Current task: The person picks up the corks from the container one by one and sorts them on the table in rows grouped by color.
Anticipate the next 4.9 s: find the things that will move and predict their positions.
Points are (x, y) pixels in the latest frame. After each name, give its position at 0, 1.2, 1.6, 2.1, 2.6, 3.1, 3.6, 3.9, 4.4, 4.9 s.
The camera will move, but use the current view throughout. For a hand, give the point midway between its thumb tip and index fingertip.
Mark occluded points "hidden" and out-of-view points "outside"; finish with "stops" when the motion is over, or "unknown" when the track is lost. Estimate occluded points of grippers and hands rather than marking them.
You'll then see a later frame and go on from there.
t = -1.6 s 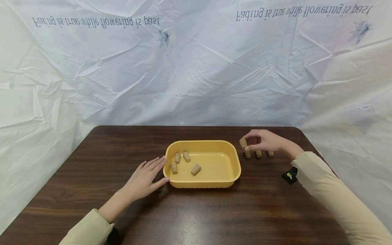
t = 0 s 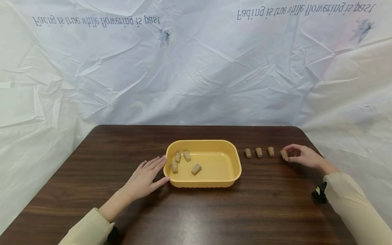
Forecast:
right hand: (288, 155) (286, 151) (287, 149) (273, 141) (242, 132) (210, 128) (190, 139) (187, 145) (187, 153) (185, 157)

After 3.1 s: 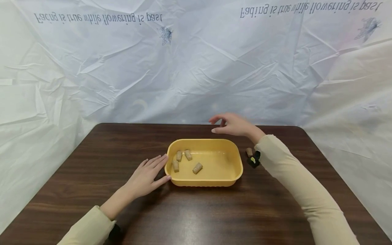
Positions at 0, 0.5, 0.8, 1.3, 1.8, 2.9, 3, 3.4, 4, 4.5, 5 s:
light beige cork: (188, 154) (188, 154) (188, 154) (188, 154) (188, 156) (189, 153) (189, 151) (198, 143) (219, 141) (232, 143) (246, 149)
right hand: (212, 127) (192, 138) (188, 144) (188, 152) (186, 156) (188, 152) (188, 151) (197, 143) (219, 141) (234, 144) (249, 150)

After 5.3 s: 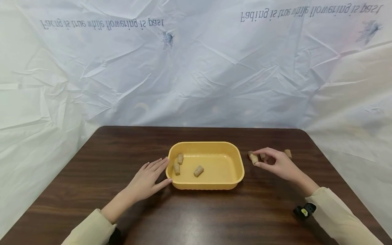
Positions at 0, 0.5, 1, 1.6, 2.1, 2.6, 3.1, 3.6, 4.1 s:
light beige cork: (254, 159) (258, 169) stops
right hand: (258, 160) (261, 170) (257, 172) (256, 173) (257, 172) (259, 173) (258, 173) (260, 160) (233, 140)

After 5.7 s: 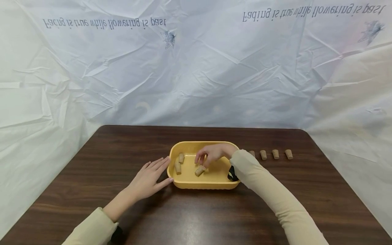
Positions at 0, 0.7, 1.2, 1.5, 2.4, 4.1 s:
light beige cork: (200, 171) (199, 172) (200, 169) (200, 160) (214, 147) (256, 164)
right hand: (201, 167) (196, 172) (198, 168) (199, 159) (214, 147) (258, 164)

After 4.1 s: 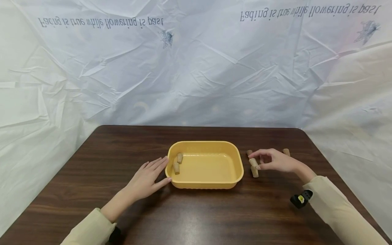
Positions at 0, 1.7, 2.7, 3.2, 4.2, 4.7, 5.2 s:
light beige cork: (254, 163) (267, 171) stops
right hand: (256, 164) (269, 172) (270, 164) (249, 148) (200, 143) (188, 149) (184, 155)

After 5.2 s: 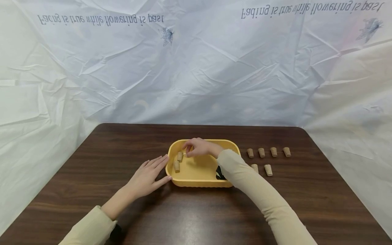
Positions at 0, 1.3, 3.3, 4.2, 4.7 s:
light beige cork: (180, 157) (182, 155) (231, 143) (257, 154) (270, 162)
right hand: (184, 153) (182, 156) (232, 145) (261, 155) (275, 163)

